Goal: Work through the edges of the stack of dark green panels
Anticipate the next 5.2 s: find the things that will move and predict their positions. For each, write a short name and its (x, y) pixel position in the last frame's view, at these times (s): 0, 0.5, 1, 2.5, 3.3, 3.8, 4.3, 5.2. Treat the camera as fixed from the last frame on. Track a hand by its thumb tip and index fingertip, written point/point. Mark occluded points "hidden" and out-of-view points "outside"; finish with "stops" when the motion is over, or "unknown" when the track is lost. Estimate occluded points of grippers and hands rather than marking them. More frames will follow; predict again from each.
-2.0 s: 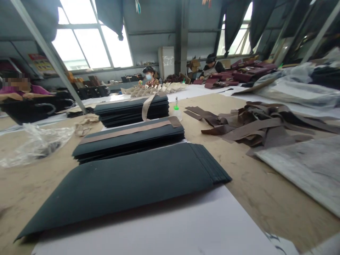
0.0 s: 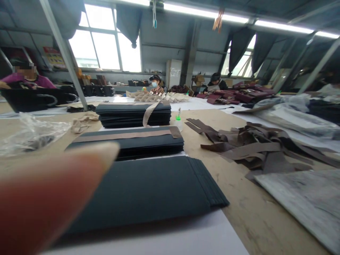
stack of dark green panels: (141, 193) (127, 181) (125, 180) (162, 194) (159, 201) (159, 196) (157, 198) (156, 199)

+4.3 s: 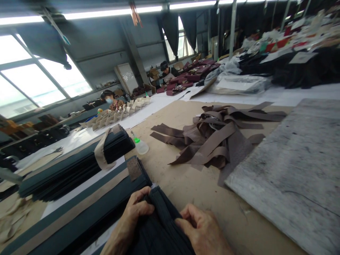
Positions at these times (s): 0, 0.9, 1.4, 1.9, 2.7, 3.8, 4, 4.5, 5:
stack of dark green panels: (158, 234) (157, 237) (156, 238) (155, 239) (155, 242) (155, 244) stops

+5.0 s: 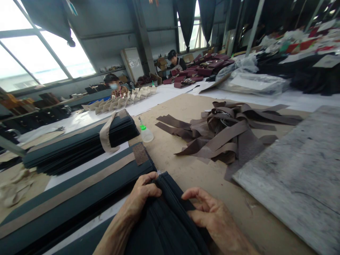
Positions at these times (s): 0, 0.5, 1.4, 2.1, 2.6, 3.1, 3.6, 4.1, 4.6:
stack of dark green panels: (162, 227) (162, 228) (160, 226) (157, 231) (158, 232) (159, 230) (159, 230) (159, 229) (159, 227)
left hand: (160, 192)/(164, 186) (160, 192)/(164, 185) (159, 193)/(164, 184) (156, 195)/(166, 183) (162, 189)/(165, 191) (162, 190)/(163, 191) (162, 191)/(164, 190) (161, 193)/(166, 188) (158, 196)/(167, 179)
right hand: (187, 215)/(183, 197) (185, 205)/(183, 212) (187, 208)/(183, 211) (185, 207)/(186, 211) (180, 207)/(179, 221) (179, 207)/(186, 223) (181, 208)/(181, 219) (186, 215)/(176, 210) (181, 215)/(175, 202)

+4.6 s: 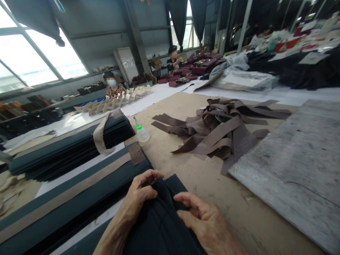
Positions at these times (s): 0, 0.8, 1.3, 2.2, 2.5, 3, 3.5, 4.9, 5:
right hand: (179, 212)/(173, 200) (183, 204)/(177, 206) (178, 209)/(176, 222) (185, 222)/(194, 231) (184, 215)/(182, 221) (188, 215)/(185, 214) (184, 214)/(175, 222) (174, 208)/(174, 222) (174, 207)/(173, 221)

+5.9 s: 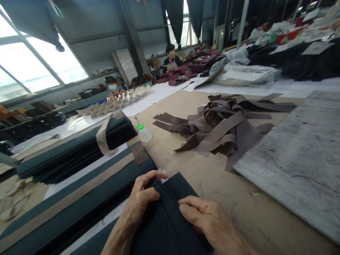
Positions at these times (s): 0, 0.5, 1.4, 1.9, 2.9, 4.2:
stack of dark green panels: (161, 227) (161, 227) (161, 227) (161, 227) (159, 229) (156, 232)
left hand: (157, 196)/(165, 177) (157, 196)/(166, 177) (158, 195)/(166, 177) (158, 196)/(166, 178) (158, 195)/(167, 177) (153, 168)/(160, 182)
right hand: (180, 206)/(177, 214) (182, 212)/(174, 197) (182, 210)/(180, 217) (182, 211)/(178, 215) (188, 212)/(181, 215) (166, 207)/(184, 222)

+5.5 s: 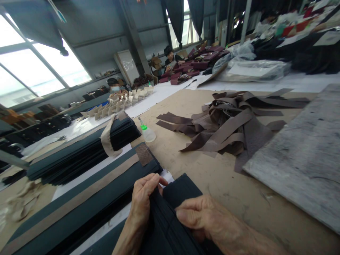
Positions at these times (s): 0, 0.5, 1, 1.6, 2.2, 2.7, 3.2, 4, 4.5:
left hand: (161, 173)/(166, 185) (160, 173)/(166, 185) (160, 174)/(166, 186) (162, 174)/(166, 186) (164, 175)/(170, 181) (164, 174)/(171, 183) (163, 174)/(169, 184) (164, 174)/(169, 185) (164, 176)/(171, 177)
right hand: (175, 211)/(185, 225) (184, 223)/(168, 195) (181, 222)/(182, 222) (185, 225)/(182, 221) (181, 223)/(179, 232) (181, 221)/(186, 238) (180, 217)/(190, 232) (192, 218)/(187, 221) (186, 222)/(172, 227)

